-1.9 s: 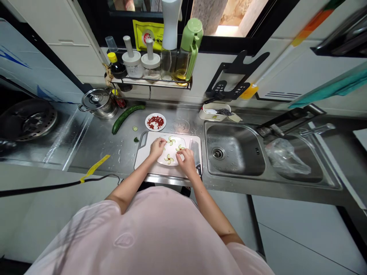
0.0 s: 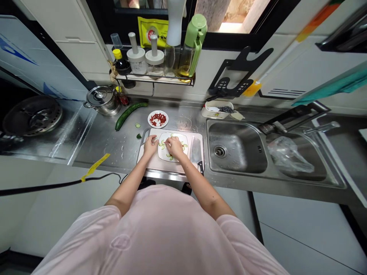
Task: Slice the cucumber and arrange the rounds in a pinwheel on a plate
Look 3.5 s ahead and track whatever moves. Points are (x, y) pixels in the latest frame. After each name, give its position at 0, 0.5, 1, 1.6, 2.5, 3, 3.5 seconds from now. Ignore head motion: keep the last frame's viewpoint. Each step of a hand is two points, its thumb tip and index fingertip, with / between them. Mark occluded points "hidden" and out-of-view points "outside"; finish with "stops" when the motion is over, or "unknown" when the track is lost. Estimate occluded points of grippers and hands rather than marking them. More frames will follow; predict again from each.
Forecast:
left hand: (157, 141)/(156, 137) (161, 143)/(158, 137) (162, 144)/(159, 137) (162, 144)/(159, 138) (161, 142)/(159, 138) (156, 147)/(155, 143) (160, 154)/(159, 149)
right hand: (167, 143)/(166, 144) (165, 144)/(165, 145) (165, 144)/(165, 144) (165, 143)/(166, 144) (169, 143)/(168, 143) (190, 153)/(189, 150) (183, 160)/(187, 154)

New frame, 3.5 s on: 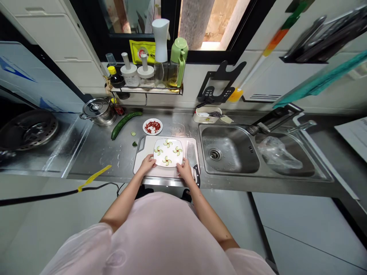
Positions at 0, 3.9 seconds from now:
left hand: (156, 160)/(155, 155) (165, 165)/(165, 165)

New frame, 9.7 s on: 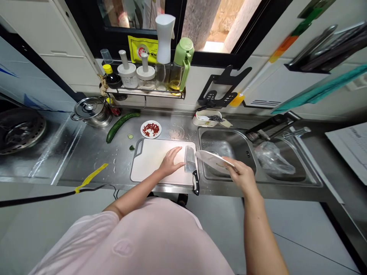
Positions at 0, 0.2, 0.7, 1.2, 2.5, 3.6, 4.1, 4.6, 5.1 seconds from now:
white square plate: (214, 160) (207, 162) (202, 155) (195, 153) (183, 140) (175, 132) stops
left hand: (185, 163)/(183, 148) (191, 161)/(195, 155) (189, 160)/(186, 165) (185, 156)/(183, 159) (174, 139)/(174, 140) (164, 139)/(163, 136) (163, 140)/(163, 136) (163, 140)/(162, 136) (143, 143)/(142, 137)
right hand: (226, 165)/(222, 159) (217, 164)/(214, 157) (206, 155)/(221, 152) (217, 153)/(214, 153) (196, 140)/(196, 142) (187, 134)/(187, 136) (186, 135)/(187, 136) (186, 135)/(187, 135) (192, 136)/(193, 135)

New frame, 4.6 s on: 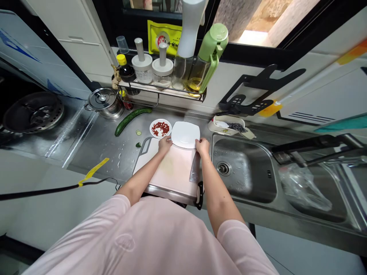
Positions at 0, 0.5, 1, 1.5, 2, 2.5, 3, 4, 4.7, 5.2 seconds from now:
black-handled kitchen knife: (196, 173) (196, 173) (196, 173) (196, 173) (197, 171) (197, 171) (197, 172) (168, 166) (165, 168) (165, 168)
small cucumber end piece: (138, 144) (139, 140) (139, 137) (143, 133) (147, 137) (156, 150) (161, 159) stops
left hand: (171, 142)/(171, 137) (149, 142)/(149, 136) (142, 136)/(143, 134) (141, 129)/(142, 128) (147, 138)/(148, 134) (154, 150)/(154, 147) (160, 159)/(161, 159) (161, 162)/(162, 161) stops
right hand: (197, 140)/(198, 140) (204, 143)/(205, 141) (204, 148)/(204, 146) (206, 154)/(205, 152) (196, 178)/(204, 174) (196, 180)/(202, 179) (197, 179)/(200, 178) (173, 177)/(173, 175) (172, 182)/(170, 179) (172, 182)/(169, 179)

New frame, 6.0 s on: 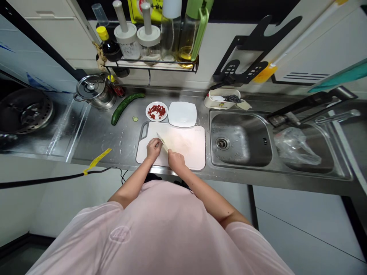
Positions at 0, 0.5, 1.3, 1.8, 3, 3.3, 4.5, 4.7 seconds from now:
black-handled kitchen knife: (164, 144) (163, 142) (163, 142) (163, 142) (167, 147) (163, 141) (176, 147) (175, 147)
left hand: (161, 143)/(162, 144) (161, 142)/(162, 144) (161, 143)/(162, 144) (161, 143)/(162, 143) (161, 143)/(162, 143) (161, 143)/(162, 143) (157, 140)/(158, 140) (156, 137)/(156, 135)
right hand: (172, 156)/(170, 154) (171, 154)/(169, 152) (172, 154)/(169, 152) (170, 151)/(168, 150) (174, 158)/(172, 156) (169, 150)/(168, 149) (185, 155)/(183, 152) (185, 154)/(185, 151)

